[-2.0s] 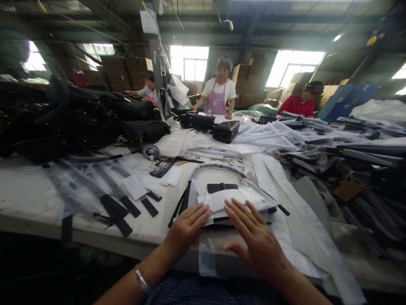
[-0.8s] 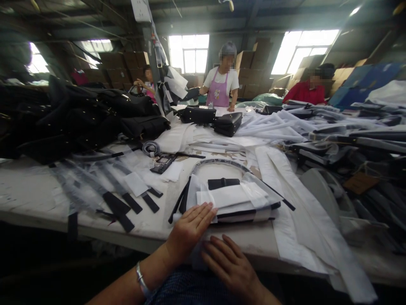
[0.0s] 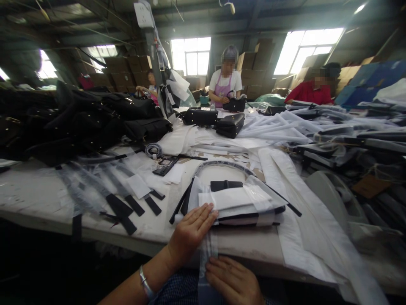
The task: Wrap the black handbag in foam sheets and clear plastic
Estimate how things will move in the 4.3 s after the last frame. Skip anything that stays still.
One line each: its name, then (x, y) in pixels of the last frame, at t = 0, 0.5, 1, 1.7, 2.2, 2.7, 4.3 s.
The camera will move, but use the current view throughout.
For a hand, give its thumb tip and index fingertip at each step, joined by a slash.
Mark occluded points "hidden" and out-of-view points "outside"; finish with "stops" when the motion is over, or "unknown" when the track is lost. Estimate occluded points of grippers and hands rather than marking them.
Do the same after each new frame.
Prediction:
wide clear plastic strip: (208, 263) (208, 263) (218, 257) (204, 202) (205, 200) (203, 193) hidden
left hand: (206, 223)/(217, 213) (205, 222)/(215, 213) (206, 224)/(216, 215) (197, 222)/(207, 219) unknown
right hand: (218, 284)/(208, 277) (219, 288)/(209, 281) (229, 250)/(217, 245) (213, 200)/(210, 203) (211, 198)/(214, 202) (211, 191)/(213, 187) (367, 197)/(362, 204)

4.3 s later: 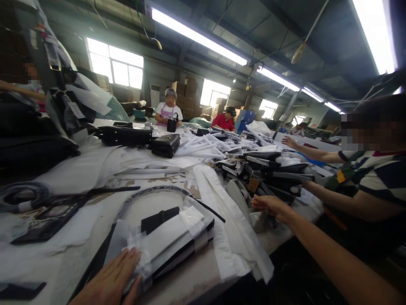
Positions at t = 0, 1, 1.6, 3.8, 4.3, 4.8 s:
right hand: (253, 194)/(253, 200) (268, 231)/(268, 228) (163, 254)/(161, 255) (132, 241)/(136, 227) (132, 217)/(135, 217) (130, 245)/(137, 231)

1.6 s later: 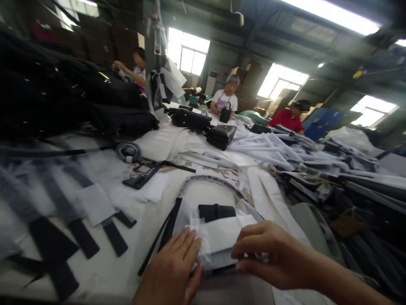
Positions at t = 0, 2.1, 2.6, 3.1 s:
wide clear plastic strip: (199, 237) (195, 230) stops
right hand: (240, 268)/(234, 264) (192, 221)/(193, 209) (192, 198)/(193, 199) (190, 225)/(194, 212)

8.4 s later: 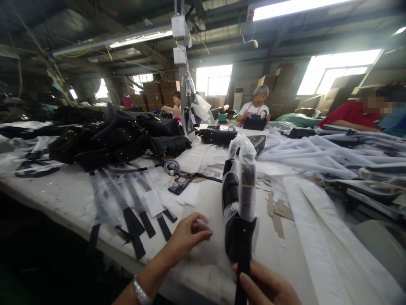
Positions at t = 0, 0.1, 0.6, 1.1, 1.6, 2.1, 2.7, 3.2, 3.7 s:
narrow clear plastic strip: (203, 233) (201, 237) outside outside outside (222, 275) (222, 270) (228, 264) (226, 277)
left hand: (212, 232)/(208, 224) (212, 239)/(208, 230) (199, 294)/(197, 294) outside (217, 279)/(217, 282) (226, 244)/(229, 247) (224, 272)/(224, 265) (223, 283)/(232, 269) outside

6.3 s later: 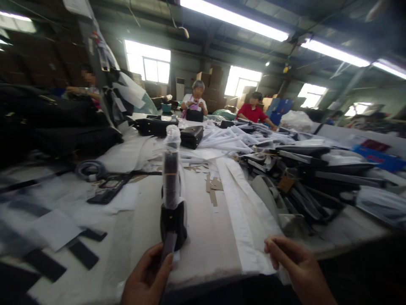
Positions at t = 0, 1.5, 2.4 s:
left hand: (173, 253)/(168, 246) (172, 254)/(172, 261) (173, 259)/(170, 261)
right hand: (268, 246)/(267, 248) (174, 243)/(175, 243) unknown

